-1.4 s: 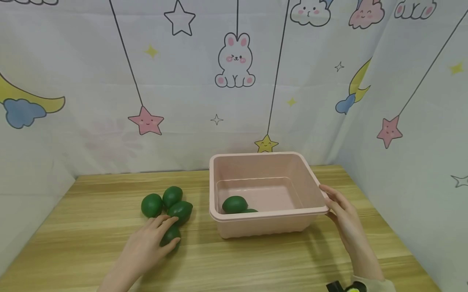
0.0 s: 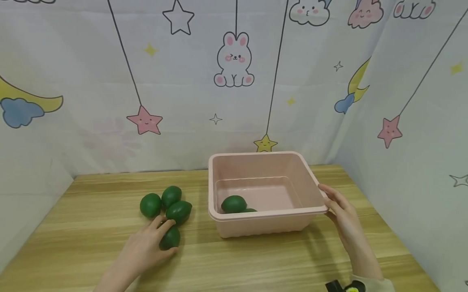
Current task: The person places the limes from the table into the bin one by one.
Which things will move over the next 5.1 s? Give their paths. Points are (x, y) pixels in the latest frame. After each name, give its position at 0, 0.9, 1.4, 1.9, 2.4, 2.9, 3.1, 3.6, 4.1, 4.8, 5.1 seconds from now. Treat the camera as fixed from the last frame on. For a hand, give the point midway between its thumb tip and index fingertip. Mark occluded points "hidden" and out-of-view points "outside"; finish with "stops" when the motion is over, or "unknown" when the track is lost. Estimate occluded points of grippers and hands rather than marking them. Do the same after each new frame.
green lime: (169, 238) (166, 237) (165, 235) (166, 230) (169, 222) (173, 213) (174, 211) (181, 203) (186, 197) (193, 189) (199, 186)
left hand: (174, 234) (172, 233) (171, 231) (172, 226) (174, 219) (177, 211) (180, 208) (186, 200) (191, 195) (198, 187) (203, 185)

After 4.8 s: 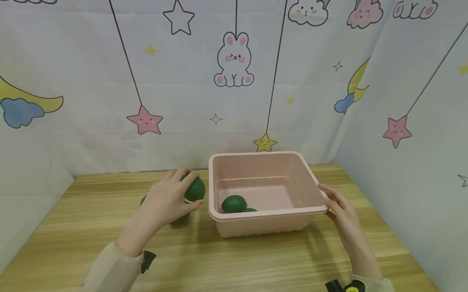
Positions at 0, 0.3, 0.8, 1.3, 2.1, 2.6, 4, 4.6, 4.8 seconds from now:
green lime: (193, 188) (199, 185) (204, 181) (213, 176) (227, 167) (233, 165) (251, 169) (255, 171) (255, 172)
left hand: (198, 187) (203, 184) (208, 180) (216, 175) (227, 168) (234, 166) (251, 170) (253, 171) (254, 172)

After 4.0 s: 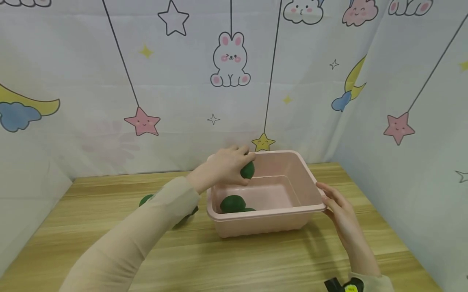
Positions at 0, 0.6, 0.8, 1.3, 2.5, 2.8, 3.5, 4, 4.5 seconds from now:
green lime: (245, 169) (249, 171) (250, 172) (256, 188) stops
left hand: (248, 170) (251, 171) (252, 172) (255, 174) (254, 180) (250, 181) (243, 180) (231, 183) (219, 186)

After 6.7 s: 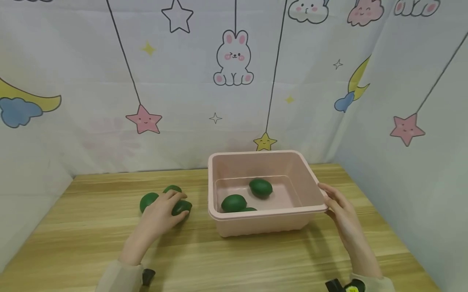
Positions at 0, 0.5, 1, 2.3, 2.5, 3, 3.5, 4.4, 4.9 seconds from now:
green lime: (181, 210) (181, 210) (181, 210) (182, 209) (183, 208) (183, 206) (181, 203) (186, 192) (191, 185)
left hand: (184, 203) (184, 207) (182, 208) (184, 206) (185, 205) (185, 204) (183, 199) (186, 189) (192, 184)

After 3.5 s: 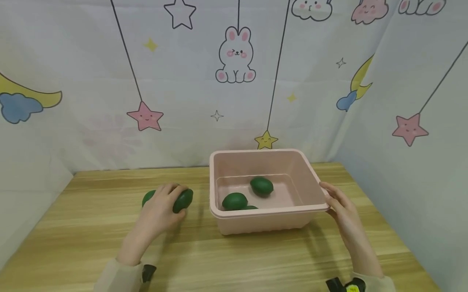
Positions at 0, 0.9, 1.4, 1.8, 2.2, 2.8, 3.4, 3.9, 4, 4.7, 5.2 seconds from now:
green lime: (182, 200) (187, 189) (193, 183) (198, 178) (202, 174) (211, 165) (224, 161) (230, 160) (233, 160) (243, 164) (248, 169)
left hand: (184, 197) (187, 187) (193, 181) (199, 176) (202, 172) (211, 163) (224, 160) (231, 161) (232, 162) (242, 167) (248, 172)

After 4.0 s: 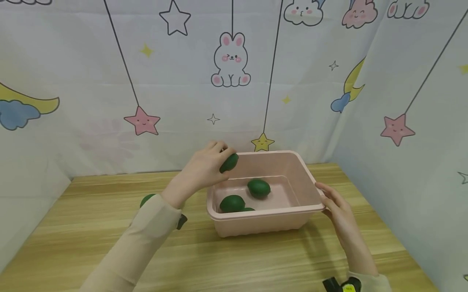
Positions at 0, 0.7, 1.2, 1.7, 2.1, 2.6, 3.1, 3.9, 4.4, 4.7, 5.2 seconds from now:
green lime: (228, 162) (238, 166) (243, 170) (243, 171) (238, 190) stops
left hand: (229, 164) (238, 169) (244, 174) (245, 174) (243, 172) (242, 176) (241, 178) (231, 176) (225, 175) (218, 174) (207, 173)

